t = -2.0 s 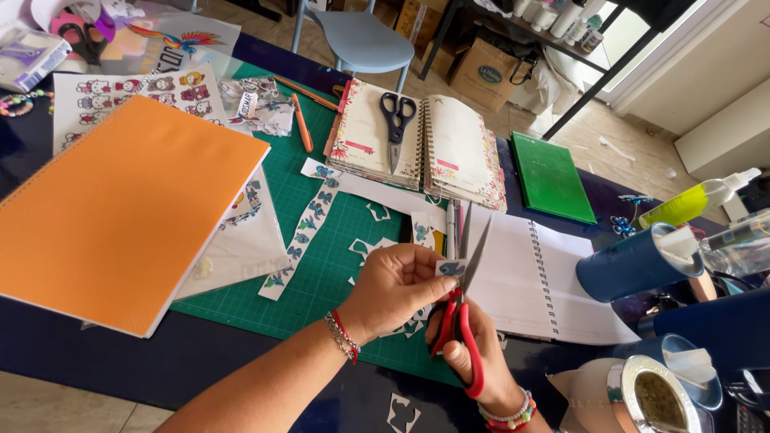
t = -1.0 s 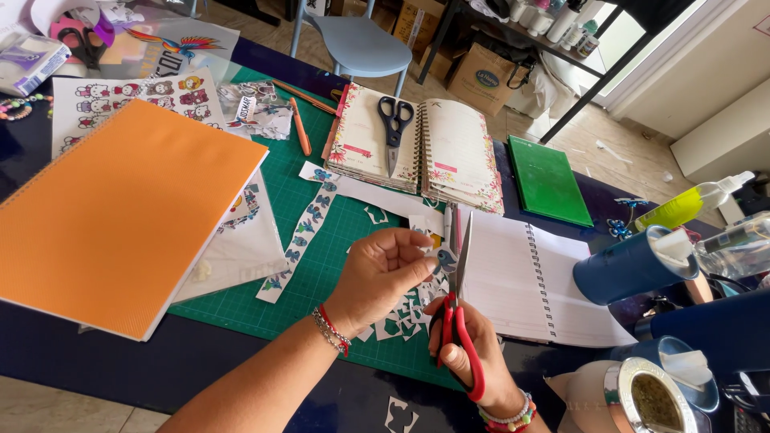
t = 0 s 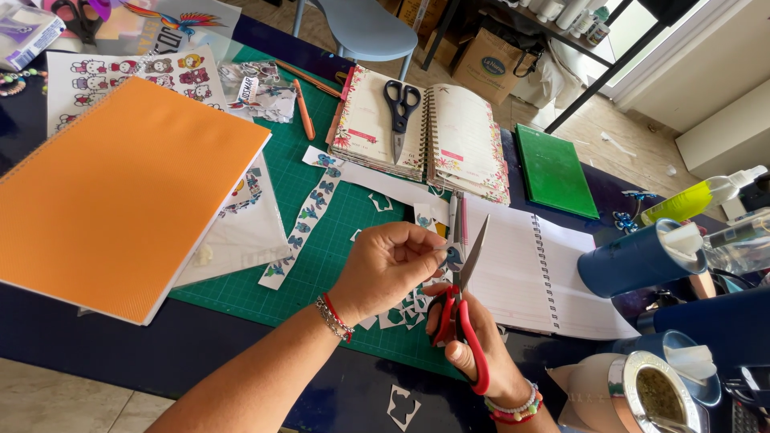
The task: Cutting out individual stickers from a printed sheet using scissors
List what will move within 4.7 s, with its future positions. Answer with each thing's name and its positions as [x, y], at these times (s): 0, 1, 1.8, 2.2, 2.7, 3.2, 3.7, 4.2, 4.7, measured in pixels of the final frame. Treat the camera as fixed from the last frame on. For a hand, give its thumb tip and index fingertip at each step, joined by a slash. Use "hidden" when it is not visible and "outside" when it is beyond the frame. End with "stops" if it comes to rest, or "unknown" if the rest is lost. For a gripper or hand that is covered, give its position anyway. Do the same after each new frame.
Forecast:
left hand: [443, 256]/[444, 250] [443, 255]/[445, 238] [442, 256]/[446, 239] [455, 273]/[449, 264] [456, 273]/[449, 264] [445, 257]/[445, 248] [441, 248]/[440, 244] [445, 260]/[444, 248] [443, 257]/[443, 243]

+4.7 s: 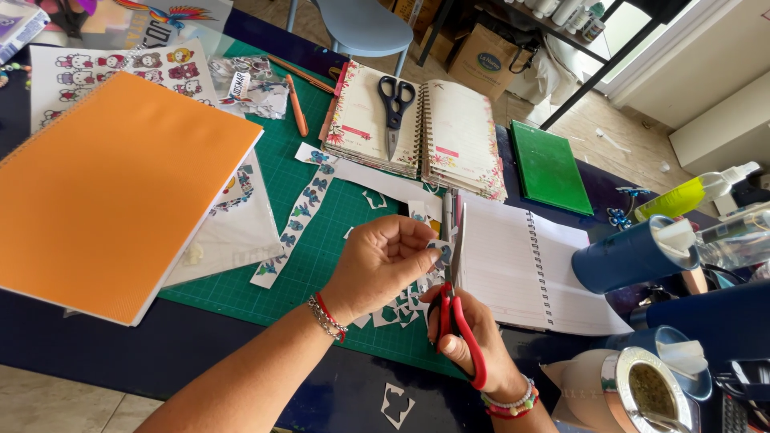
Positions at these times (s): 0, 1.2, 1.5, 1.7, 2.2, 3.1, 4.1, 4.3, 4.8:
left hand: [437, 255]/[437, 240] [437, 253]/[439, 241] [435, 250]/[433, 234] [440, 261]/[442, 252] [450, 273]/[446, 251] [440, 258]/[438, 245] [447, 268]/[440, 257] [447, 267]/[442, 258] [445, 263]/[439, 251]

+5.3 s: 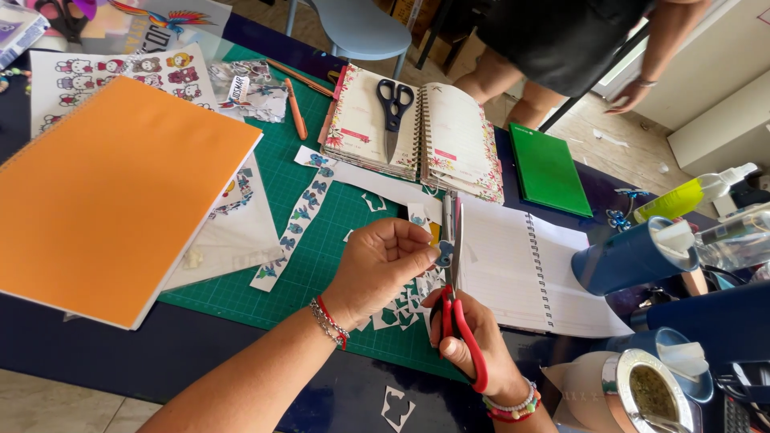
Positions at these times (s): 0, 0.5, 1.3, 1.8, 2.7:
small blue cartoon sticker: [444, 253] [443, 258] [451, 262] [451, 269] [459, 270]
left hand: [437, 253]/[430, 241] [435, 259]/[430, 245] [444, 267]/[443, 256] [443, 260]/[442, 262] [447, 267]/[445, 270]

